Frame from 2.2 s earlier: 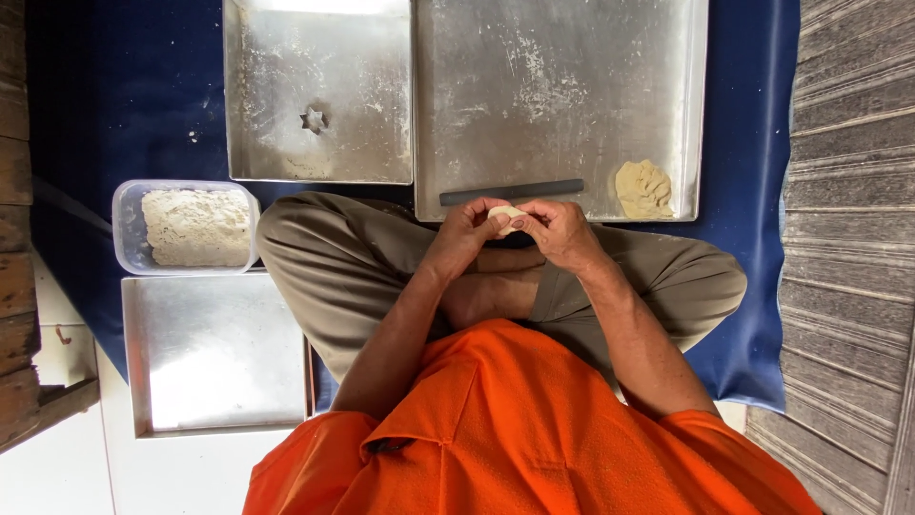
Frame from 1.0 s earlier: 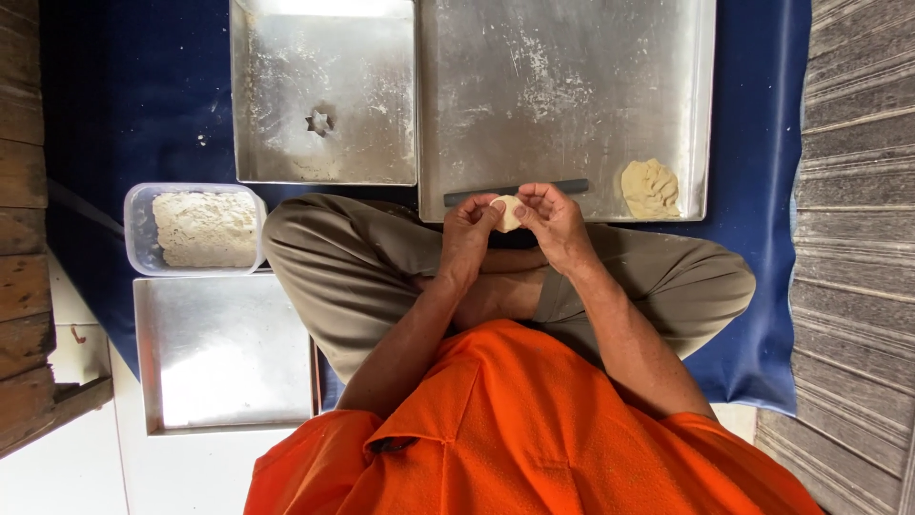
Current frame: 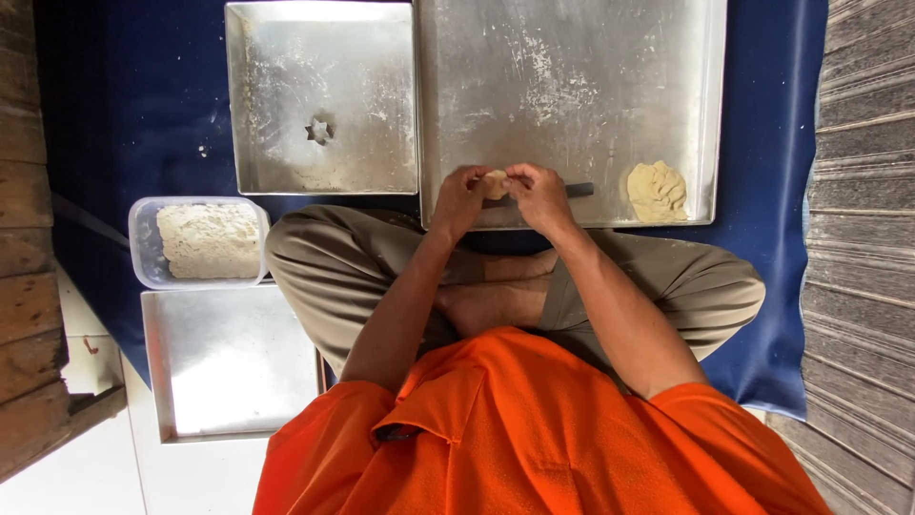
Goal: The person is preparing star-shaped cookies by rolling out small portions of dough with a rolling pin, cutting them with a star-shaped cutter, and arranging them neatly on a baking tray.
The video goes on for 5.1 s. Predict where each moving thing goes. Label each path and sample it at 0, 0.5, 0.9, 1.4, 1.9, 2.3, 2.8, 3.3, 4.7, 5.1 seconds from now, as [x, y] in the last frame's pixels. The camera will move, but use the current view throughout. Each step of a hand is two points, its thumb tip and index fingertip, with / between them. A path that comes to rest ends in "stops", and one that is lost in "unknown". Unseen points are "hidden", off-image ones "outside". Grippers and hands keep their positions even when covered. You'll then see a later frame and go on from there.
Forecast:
dark gray rolling pin: [520, 195] [532, 200] [527, 196] [524, 187] [520, 179] [519, 179] [517, 183] [516, 183] [517, 172] [516, 174]
left hand: [489, 171]/[489, 166] [487, 177]/[491, 159] [486, 183]/[485, 168] [502, 196]/[485, 154] [501, 202]/[489, 148] [474, 201]/[480, 151] [491, 195]/[502, 172] [487, 192]/[500, 166] [483, 168]/[483, 137] [485, 157]/[479, 133]
right hand: [507, 180]/[508, 172] [544, 211]/[533, 192] [536, 209]/[528, 189] [528, 188]/[530, 161] [530, 166]/[532, 142] [527, 175]/[529, 151] [525, 179]/[532, 147] [533, 170]/[528, 155] [513, 162]/[513, 140] [517, 158]/[520, 143]

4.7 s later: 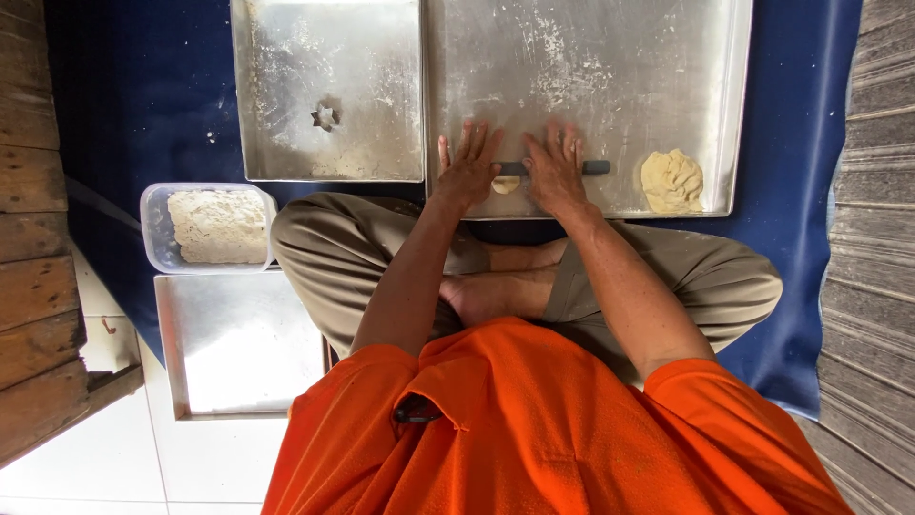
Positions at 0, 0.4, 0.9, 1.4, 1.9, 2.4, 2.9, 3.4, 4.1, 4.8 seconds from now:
dark gray rolling pin: [529, 169] [529, 171] [528, 170] [532, 178] [529, 187] [527, 194] [527, 208] [524, 190] [527, 201] [531, 164]
left hand: [495, 163]/[496, 131] [497, 152]/[491, 127] [492, 169]/[487, 153] [483, 177]/[483, 165] [475, 180]/[481, 188] [479, 191]/[480, 197] [485, 204]/[477, 209] [491, 197]/[483, 177] [492, 208]/[479, 197] [493, 149]/[482, 114]
right hand: [526, 159]/[526, 135] [530, 154]/[534, 137] [542, 174]/[533, 159] [546, 175]/[540, 170] [544, 195]/[541, 181] [546, 206]/[541, 188] [541, 208]/[536, 201] [531, 188]/[528, 182] [532, 202]/[534, 194] [538, 138]/[534, 107]

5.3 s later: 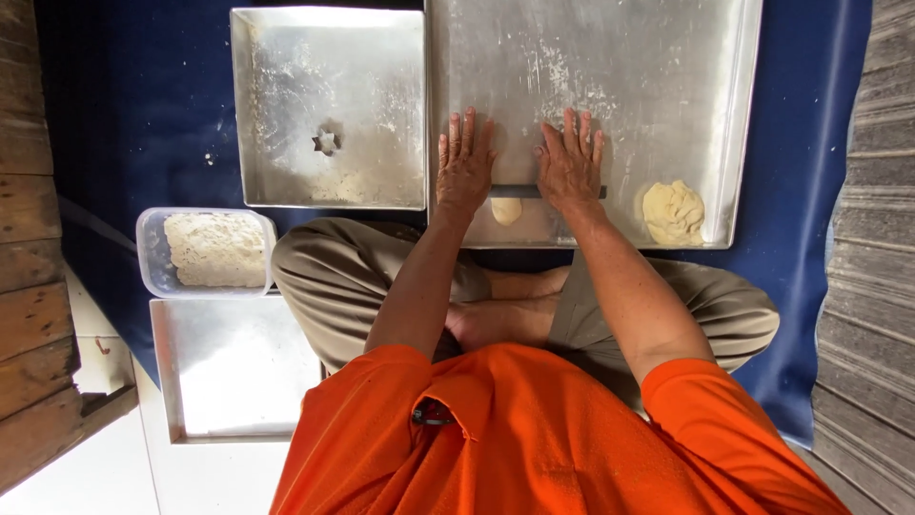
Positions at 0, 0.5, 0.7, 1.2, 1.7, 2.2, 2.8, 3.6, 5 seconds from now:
dark gray rolling pin: [529, 190] [528, 201] [527, 204] [527, 215] [526, 218] [531, 205] [532, 198] [527, 219] [527, 219]
left hand: [493, 151]/[488, 119] [490, 177]/[482, 146] [488, 182]/[479, 151] [491, 203]/[476, 173] [493, 209]/[472, 178] [492, 186]/[475, 154] [494, 164]/[482, 128] [487, 195]/[476, 161] [503, 190]/[504, 174]
right hand: [537, 146]/[545, 124] [539, 170]/[546, 143] [536, 178]/[547, 148] [535, 198]/[550, 166] [534, 206]/[545, 170] [539, 176]/[547, 145] [543, 148]/[552, 120] [507, 189]/[510, 179] [515, 189]/[513, 184]

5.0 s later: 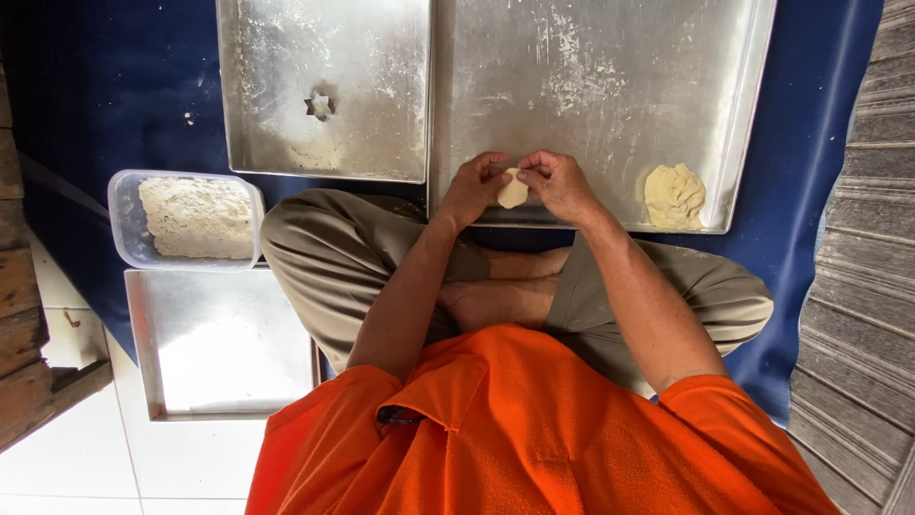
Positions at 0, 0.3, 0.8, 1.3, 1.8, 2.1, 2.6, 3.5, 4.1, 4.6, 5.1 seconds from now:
small piece of dough: [512, 189] [516, 136] [512, 101] [509, 101] [433, 81] [507, 122] [524, 171] stops
left hand: [508, 174]/[509, 158] [497, 158]/[490, 140] [517, 152]/[506, 112] [506, 146]/[506, 126] [349, 106]/[322, 81] [360, 85]/[340, 60] [316, 123]/[314, 105] [256, 204]/[250, 195] [304, 170]/[308, 161] [518, 83]/[523, 76] [525, 126]/[538, 101]
right hand: [520, 174]/[519, 169] [528, 124]/[525, 118] [548, 98]/[538, 84] [517, 90]/[517, 82] [439, 72]/[434, 58] [518, 114]/[517, 103] [563, 161]/[560, 148] [579, 185]/[579, 177] [585, 199]/[585, 192] [592, 208]/[591, 202] [587, 205]/[583, 198]

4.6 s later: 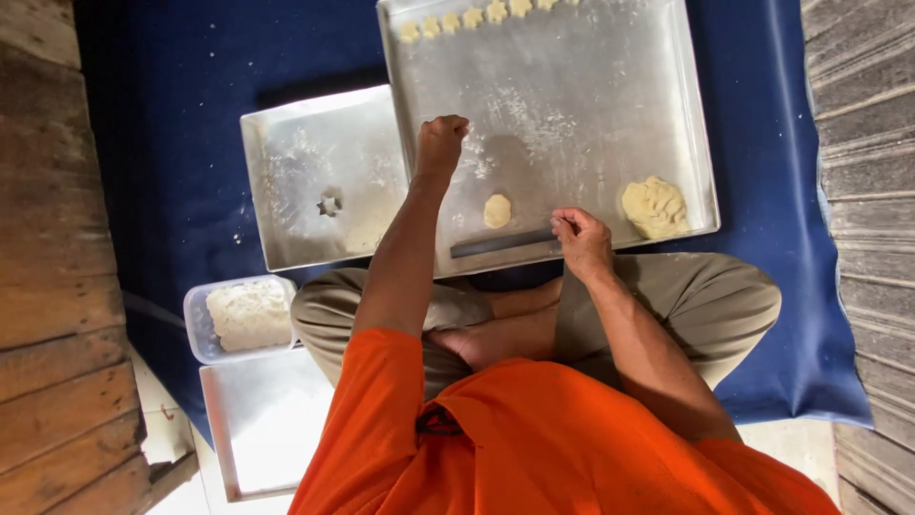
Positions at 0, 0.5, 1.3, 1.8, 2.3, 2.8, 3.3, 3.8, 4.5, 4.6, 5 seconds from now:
small piece of dough: [497, 212] [497, 212] [491, 218] [477, 155] stops
dark gray rolling pin: [513, 240] [513, 240] [513, 240] [513, 240] [513, 240] [513, 240] [493, 189] [484, 150] [481, 145] [479, 139] [479, 134]
left hand: [467, 132]/[469, 126] [486, 166]/[489, 142] [457, 202]/[457, 191] [442, 192]/[444, 177] [470, 178]/[466, 157] [462, 215]/[466, 204] [457, 193]/[457, 188] [444, 168]/[445, 138] [442, 170]/[442, 130] [440, 161]/[440, 122] [439, 168]/[465, 127]
right hand: [555, 220]/[554, 214] [549, 218]/[544, 212] [489, 212]/[487, 201] [475, 139]/[471, 134] [487, 139]/[479, 131] [502, 180]/[496, 182] [521, 192]/[521, 178] [502, 162]/[502, 130] [489, 148]/[498, 114] [491, 134]/[497, 105] [487, 123]/[492, 98]

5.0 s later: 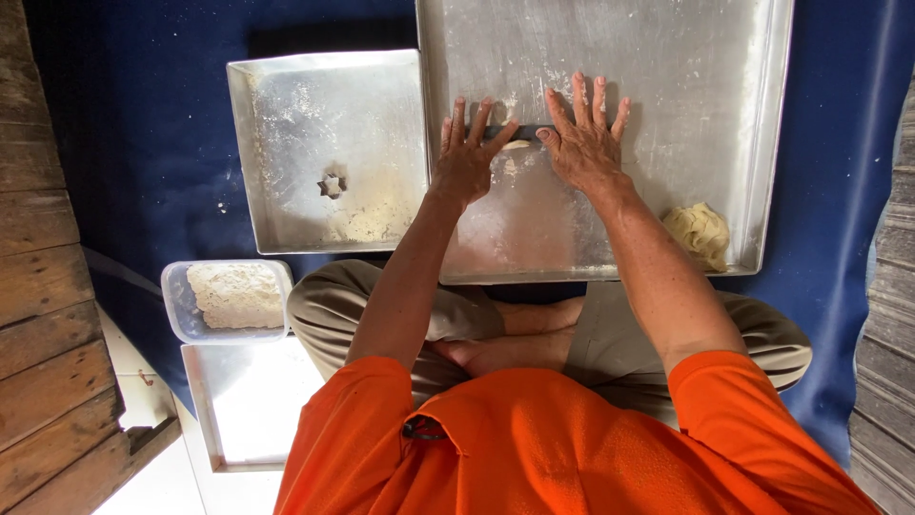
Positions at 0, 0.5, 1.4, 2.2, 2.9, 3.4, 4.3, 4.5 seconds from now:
dark gray rolling pin: [529, 133] [526, 124] [532, 147] [540, 169] [538, 207] [518, 268] [536, 280] [536, 280]
star-shaped metal cookie cutter: [332, 185] [332, 185] [332, 185] [332, 185] [332, 185] [332, 185] [479, 171] [517, 167]
left hand: [474, 164]/[513, 121] [467, 178]/[512, 153] [469, 184]/[484, 134] [503, 177]/[511, 141] [508, 226]/[496, 156] [502, 254]/[492, 223] [461, 188]/[458, 162] [512, 182]/[510, 150]
right hand: [544, 127]/[553, 92] [545, 99]/[552, 69] [542, 160]/[552, 119] [537, 195]/[550, 146] [542, 248]/[549, 210] [534, 271]/[544, 240] [571, 262]/[569, 251] [576, 261]/[572, 249]

